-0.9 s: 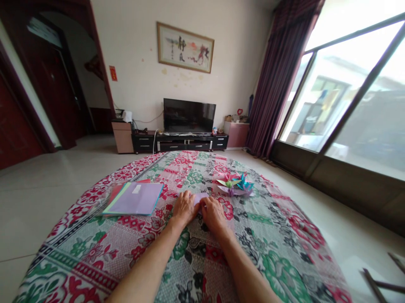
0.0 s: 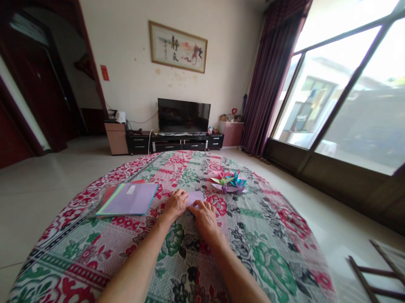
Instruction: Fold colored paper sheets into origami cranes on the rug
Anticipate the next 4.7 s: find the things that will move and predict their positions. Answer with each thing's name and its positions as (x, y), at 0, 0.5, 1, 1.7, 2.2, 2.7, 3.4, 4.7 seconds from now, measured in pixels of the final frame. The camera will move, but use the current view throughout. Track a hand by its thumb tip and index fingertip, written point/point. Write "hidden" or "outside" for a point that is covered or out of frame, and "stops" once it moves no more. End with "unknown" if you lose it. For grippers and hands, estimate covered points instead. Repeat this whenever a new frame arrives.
purple paper sheet: (194, 199) (196, 204) (197, 204) (194, 200) (196, 203) (195, 202) (185, 188) (187, 189)
left hand: (187, 198)/(190, 196) (193, 204)/(190, 197) (197, 210)/(190, 197) (190, 201)/(188, 190) (192, 197)/(194, 190) (190, 194)/(191, 188) (181, 178)/(179, 182) (183, 179)/(182, 182)
right hand: (196, 214)/(186, 208) (206, 222)/(198, 220) (223, 215)/(213, 209) (202, 205)/(202, 203) (203, 200)/(205, 192) (202, 194)/(199, 194) (206, 186)/(202, 184) (208, 183)/(205, 183)

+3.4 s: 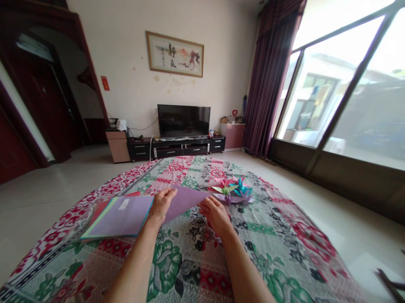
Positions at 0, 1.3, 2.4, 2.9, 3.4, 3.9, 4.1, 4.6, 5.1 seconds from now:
purple paper sheet: (182, 201) (185, 202) (186, 201) (186, 201) (187, 201) (188, 207) stops
left hand: (177, 190)/(176, 194) (180, 191)/(179, 194) (180, 190)/(180, 194) (180, 190)/(180, 193) (180, 191)/(180, 194) (179, 197)/(179, 202) (179, 199)/(178, 204) (180, 201)/(179, 199) (179, 200)/(178, 200)
right hand: (206, 198)/(202, 196) (209, 195)/(205, 193) (211, 196)/(209, 196) (212, 196)/(211, 198) (212, 196)/(211, 199) (207, 204)/(207, 207) (206, 207)/(206, 211) (204, 207)/(201, 205) (197, 208)/(199, 210)

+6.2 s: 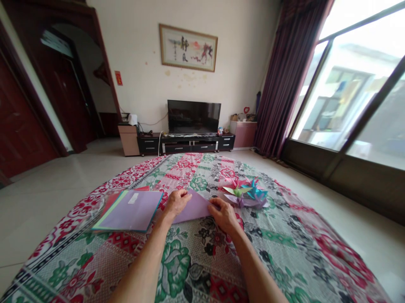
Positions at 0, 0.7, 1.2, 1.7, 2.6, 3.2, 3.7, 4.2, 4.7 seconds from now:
purple paper sheet: (194, 207) (193, 206) (194, 206) (203, 207) (202, 206) (203, 208) (205, 209) (204, 206) (206, 190)
left hand: (190, 195)/(186, 201) (190, 193)/(186, 200) (188, 193)/(187, 198) (198, 194)/(197, 197) (197, 196)/(198, 199) (198, 196)/(198, 199) (198, 196)/(198, 199) (201, 192)/(203, 193) (192, 186)/(191, 184)
right hand: (211, 207)/(207, 205) (211, 206)/(208, 205) (215, 206)/(213, 204) (221, 213)/(219, 208) (207, 220)/(201, 218) (210, 220)/(206, 221) (224, 217)/(220, 216) (210, 201)/(207, 194) (217, 192)/(214, 189)

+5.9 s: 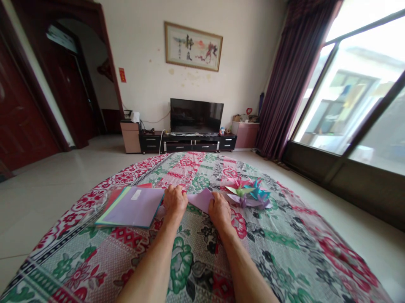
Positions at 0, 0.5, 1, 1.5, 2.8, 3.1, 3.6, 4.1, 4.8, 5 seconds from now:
purple paper sheet: (201, 200) (205, 201) (201, 199) (198, 200) (201, 203) (201, 198) (200, 196) (198, 192) (193, 184) (193, 183)
left hand: (183, 191)/(183, 189) (199, 199)/(199, 199) (199, 204)/(197, 195) (184, 197)/(183, 192) (193, 197)/(193, 199) (192, 192)/(193, 194) (193, 191)/(192, 186) (188, 185)/(188, 186) (181, 178)/(182, 179) (180, 179)/(181, 179)
right hand: (214, 200)/(211, 194) (212, 202)/(211, 191) (209, 203)/(206, 201) (209, 203)/(206, 201) (211, 203)/(210, 194) (212, 201)/(212, 190) (211, 199)/(208, 189) (208, 199)/(205, 190) (212, 192)/(207, 195) (214, 190)/(208, 193)

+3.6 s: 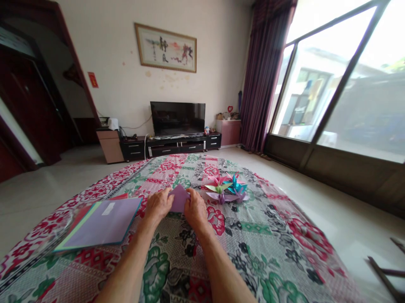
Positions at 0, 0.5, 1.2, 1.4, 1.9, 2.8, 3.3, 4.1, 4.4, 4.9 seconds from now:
purple paper sheet: (179, 199) (176, 195) (169, 187) (169, 187) (170, 188) (176, 203) (166, 203) stops
left hand: (172, 195)/(171, 190) (165, 189)/(166, 190) (156, 184)/(158, 184) (156, 184)/(158, 184) (157, 185)/(159, 185) (170, 189)/(171, 184) (208, 173)/(211, 182) (208, 172)/(210, 182) (208, 173)/(212, 183) (213, 170)/(216, 180)
right hand: (190, 200)/(187, 190) (186, 201)/(184, 192) (188, 193)/(185, 197) (190, 191)/(186, 195) (194, 190)/(190, 193) (201, 185)/(195, 181) (227, 179)/(222, 181) stops

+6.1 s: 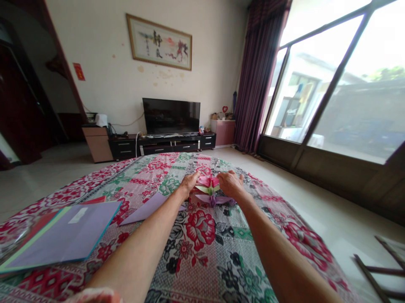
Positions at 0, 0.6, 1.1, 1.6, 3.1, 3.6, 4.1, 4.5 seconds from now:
purple paper sheet: (150, 207) (157, 205) (156, 202) (163, 207) (175, 230) (162, 235) (160, 239) (173, 245)
left hand: (199, 171)/(202, 177) (150, 204)/(146, 200) (145, 205)/(148, 196) (155, 196)/(159, 193) (150, 224)/(162, 221) (125, 231)/(139, 225) (126, 221)/(141, 212) (161, 226)/(178, 212)
right hand: (222, 177)/(217, 181) (168, 205)/(172, 199) (171, 201)/(168, 202) (168, 208)/(169, 208) (187, 216)/(185, 217) (192, 228)/(193, 204) (190, 237)/(189, 220) (191, 236)/(190, 220)

